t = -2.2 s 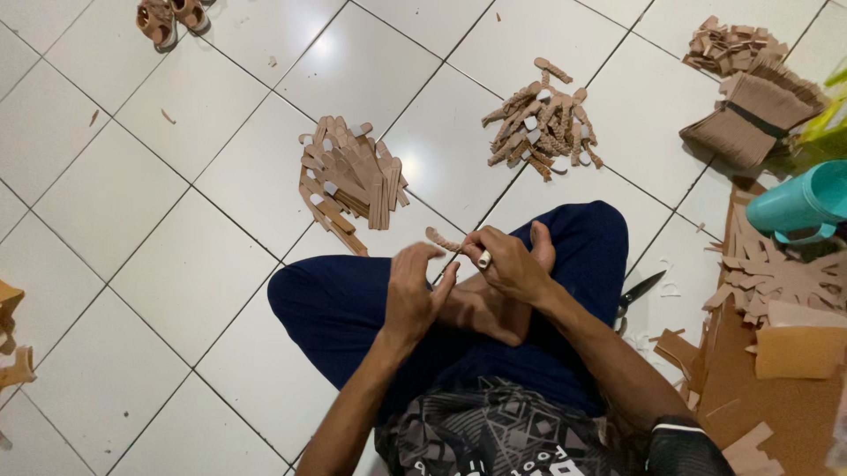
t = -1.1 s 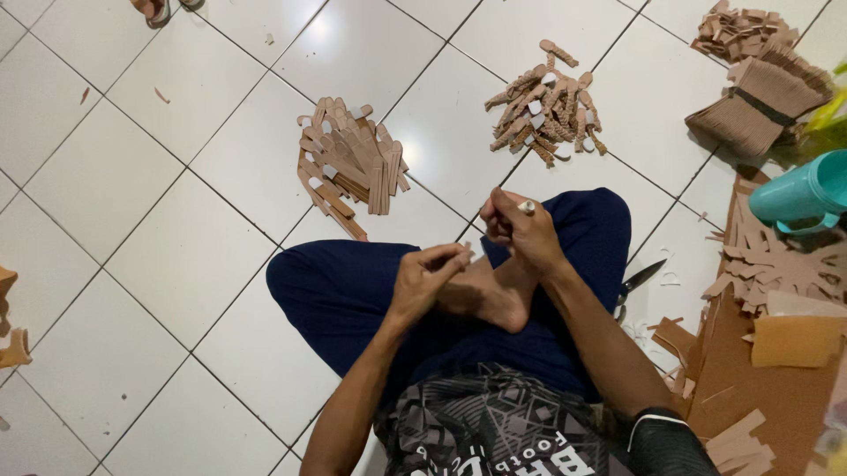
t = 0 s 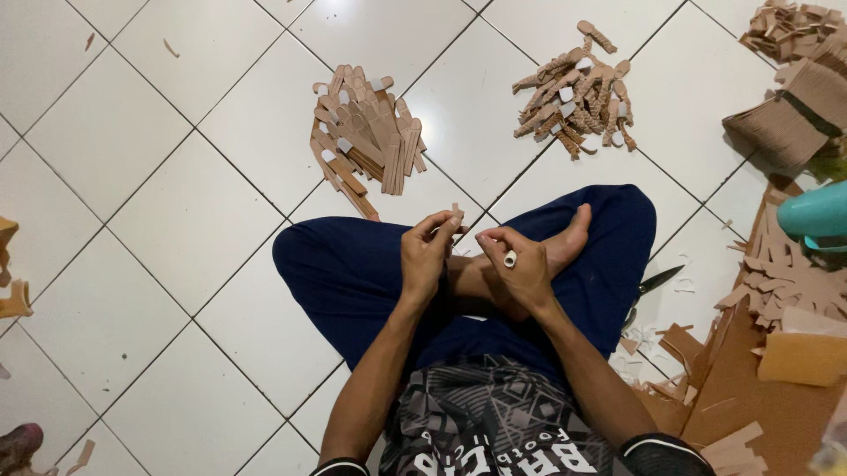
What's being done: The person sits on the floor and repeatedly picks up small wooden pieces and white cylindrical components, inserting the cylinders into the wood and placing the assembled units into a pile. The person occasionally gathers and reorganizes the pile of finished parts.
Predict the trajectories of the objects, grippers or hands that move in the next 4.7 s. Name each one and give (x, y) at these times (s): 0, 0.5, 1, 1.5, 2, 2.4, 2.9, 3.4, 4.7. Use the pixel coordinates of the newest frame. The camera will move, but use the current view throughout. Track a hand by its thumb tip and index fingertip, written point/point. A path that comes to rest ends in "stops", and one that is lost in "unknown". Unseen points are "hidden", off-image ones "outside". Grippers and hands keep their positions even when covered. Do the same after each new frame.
small white tube: (510, 259) (528, 271) (535, 277) (520, 245) (526, 263) (511, 263) (526, 234) (488, 246) (504, 247)
braided tan strap: (455, 218) (450, 213) (460, 223) (496, 264) (482, 239) (473, 233) (502, 347) (468, 232) (452, 207)
left hand: (455, 220)/(460, 216) (449, 214)/(456, 211) (464, 224)/(461, 219) (483, 272)/(486, 262) (480, 246)/(476, 237) (471, 236)/(472, 227) (501, 349)/(531, 287) (472, 239)/(456, 187) (454, 215)/(442, 193)
right hand: (483, 241)/(483, 235) (498, 253)/(500, 246) (501, 257)/(503, 247) (491, 242)/(491, 235) (492, 248)/(485, 236) (482, 249)/(480, 258) (507, 214)/(509, 247) (486, 248)/(482, 237) (493, 255)/(489, 239)

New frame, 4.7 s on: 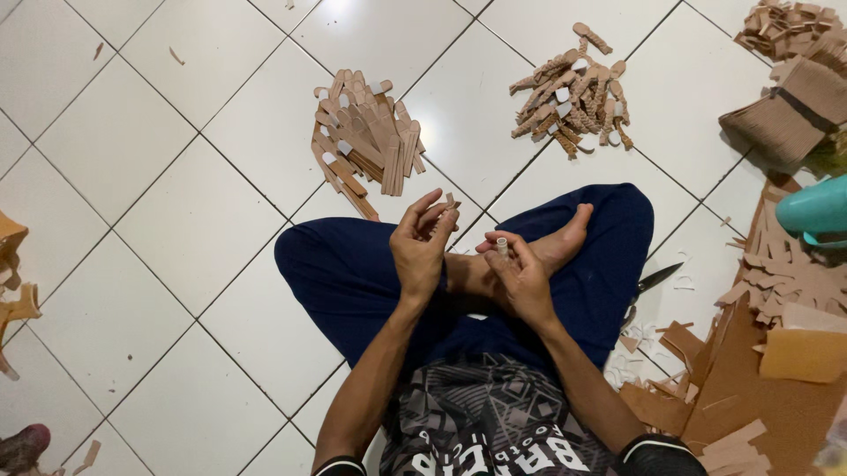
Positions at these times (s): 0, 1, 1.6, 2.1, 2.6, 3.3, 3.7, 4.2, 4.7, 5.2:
small white tube: (503, 246) (496, 243) (502, 255) (500, 248) (521, 260) (531, 246) (507, 222) (552, 280) (573, 261) (478, 255)
braided tan strap: (450, 206) (482, 248) (484, 266) (491, 278) (474, 207) (470, 204) (480, 210) (501, 218) (541, 250) (459, 274)
left hand: (452, 214)/(441, 192) (479, 254)/(480, 240) (478, 269)/(485, 257) (485, 276)/(501, 261) (472, 205)/(467, 190) (474, 210)/(469, 198) (470, 217)/(469, 204) (490, 223)/(493, 204) (521, 259)/(531, 245) (458, 285)/(452, 276)
right hand: (491, 254)/(488, 238) (483, 250)/(493, 232) (495, 267)/(493, 244) (480, 252)/(475, 247) (498, 256)/(490, 259) (511, 236)/(492, 234) (487, 224)/(481, 215) (528, 276)/(526, 261) (542, 257)/(548, 248) (460, 273)/(463, 270)

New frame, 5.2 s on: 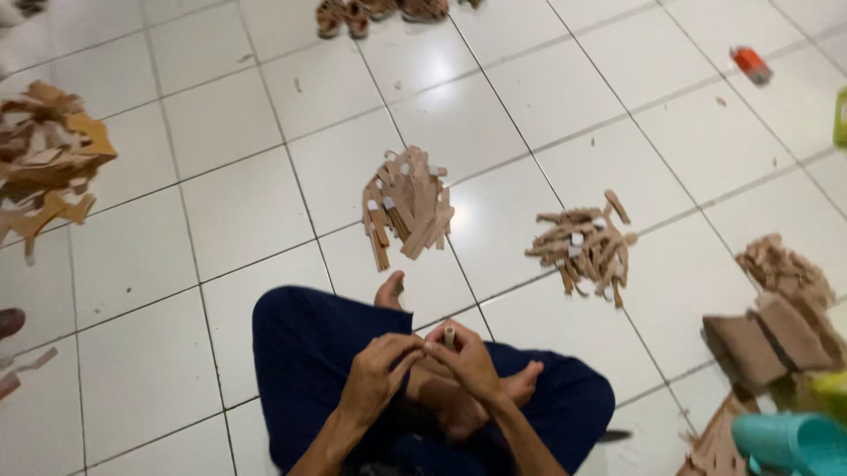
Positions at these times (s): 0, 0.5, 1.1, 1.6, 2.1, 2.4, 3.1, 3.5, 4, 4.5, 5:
small white tube: (449, 336) (443, 355) (488, 351) (449, 365) (436, 340) (480, 346) (423, 341) (420, 344) (423, 335) (433, 341) (450, 354)
braided tan strap: (425, 345) (422, 362) (445, 334) (433, 332) (419, 299) (463, 290) (521, 253) stops
flat tan slit strap: hidden hidden hidden hidden hidden hidden hidden hidden hidden (385, 294) (412, 353)
left hand: (417, 353)/(416, 343) (422, 377)/(421, 362) (443, 356)/(424, 332) (422, 328)/(441, 324) (394, 281)/(426, 281) (346, 267)/(361, 269) (430, 213)/(408, 183) (461, 200)/(441, 156) (421, 256)/(407, 216) (403, 279)/(397, 268) (404, 343)/(407, 337)
right hand: (426, 344)/(430, 343) (416, 356)/(420, 356) (459, 339)/(454, 337) (427, 356)/(426, 365) (415, 330)/(416, 326) (461, 325)/(465, 313) (410, 336)/(412, 330) (414, 338)/(416, 334) (404, 331)/(417, 321) (410, 317)/(416, 327) (422, 343)/(424, 338)

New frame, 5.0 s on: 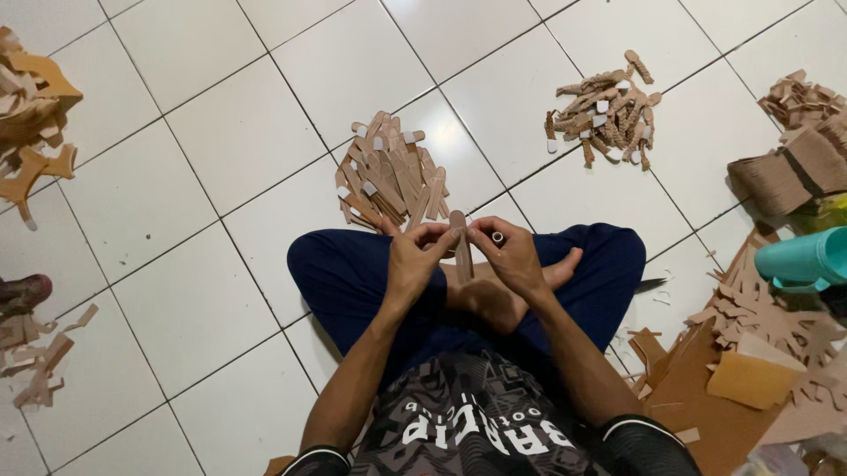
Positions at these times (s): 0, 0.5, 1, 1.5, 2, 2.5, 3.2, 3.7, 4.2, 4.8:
small white tube: (498, 238) (500, 248) (504, 248) (500, 250) (502, 265) (612, 152) (589, 120) (630, 67) (484, 70) hidden
flat tan slit strap: (461, 243) (468, 256) (469, 249) (468, 257) (470, 272) (470, 246) hidden hidden hidden hidden
pile of braided tan straps: (606, 116) (606, 116) (606, 116) (606, 116) (606, 116) (606, 116) (566, 112) (506, 126) (503, 121) (513, 126)
braided tan strap: (639, 66) (639, 66) (639, 66) (639, 66) (639, 66) (639, 66) (639, 66) (630, 62) (537, 74) (537, 74)
left hand: (454, 234)/(452, 231) (457, 239)/(465, 239) (463, 236)/(468, 235) (462, 240)/(468, 240) (467, 254)/(469, 258) (467, 226)/(463, 226) (563, 105)/(554, 109) (488, 130)/(483, 135) (478, 137)/(475, 143) (491, 131)/(478, 121)
right hand: (470, 232)/(469, 228) (477, 240)/(481, 232) (478, 236)/(480, 228) (476, 241)/(480, 236) (477, 258)/(477, 254) (602, 122)/(606, 107) (582, 85)/(583, 72) (625, 35)/(632, 29) (465, 51)/(463, 34) (519, 73)/(522, 58)

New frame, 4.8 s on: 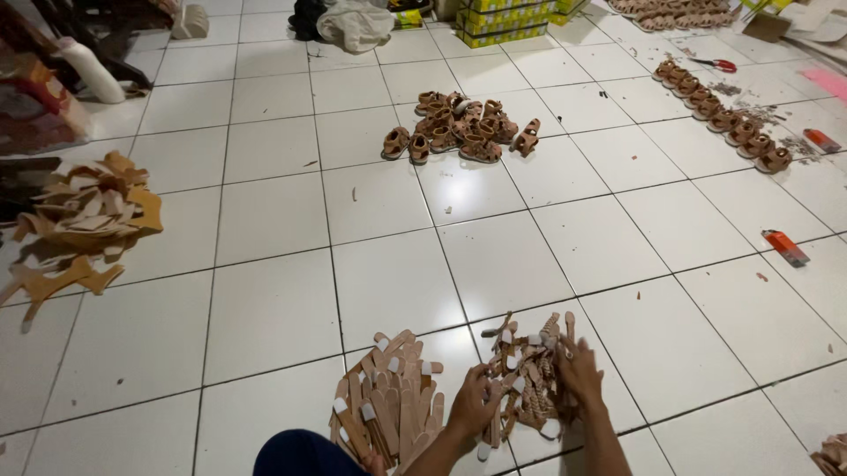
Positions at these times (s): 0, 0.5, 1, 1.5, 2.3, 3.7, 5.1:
flat tan slit strap: hidden (502, 432) (440, 463) (418, 464) outside outside outside
left hand: (507, 383)/(496, 363) (515, 394)/(505, 399) (447, 423)/(455, 421) (422, 418)/(429, 416) outside outside outside
right hand: (546, 330)/(551, 315) (539, 380)/(562, 352) (493, 412)/(498, 390) (398, 461)/(411, 466) outside outside outside

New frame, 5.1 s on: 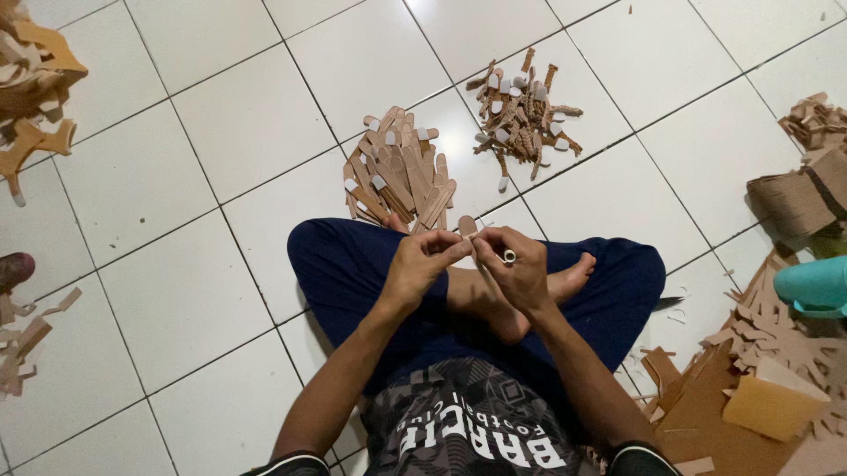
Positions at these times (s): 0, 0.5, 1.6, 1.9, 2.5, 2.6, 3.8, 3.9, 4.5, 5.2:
small white tube: (508, 257) (513, 253) (501, 243) (506, 237) (500, 241) (496, 247) (506, 238) stops
flat tan slit strap: (471, 243) (475, 248) (468, 240) (470, 238) (460, 230) (461, 230) (475, 229) (474, 230) (462, 222) (464, 226)
left hand: (464, 249)/(465, 247) (468, 249)/(467, 243) (463, 242)/(458, 232) (466, 234)/(466, 230) (460, 232)/(459, 229) (458, 231)/(458, 230) (465, 235)/(469, 234) (467, 233)/(471, 233) (458, 229)/(459, 225) (457, 233)/(454, 230)
right hand: (480, 242)/(479, 235) (477, 240)/(475, 235) (476, 239)/(474, 236) (479, 233)/(473, 237) (471, 229)/(464, 222) (469, 234)/(465, 225) (479, 228)/(478, 224) stops

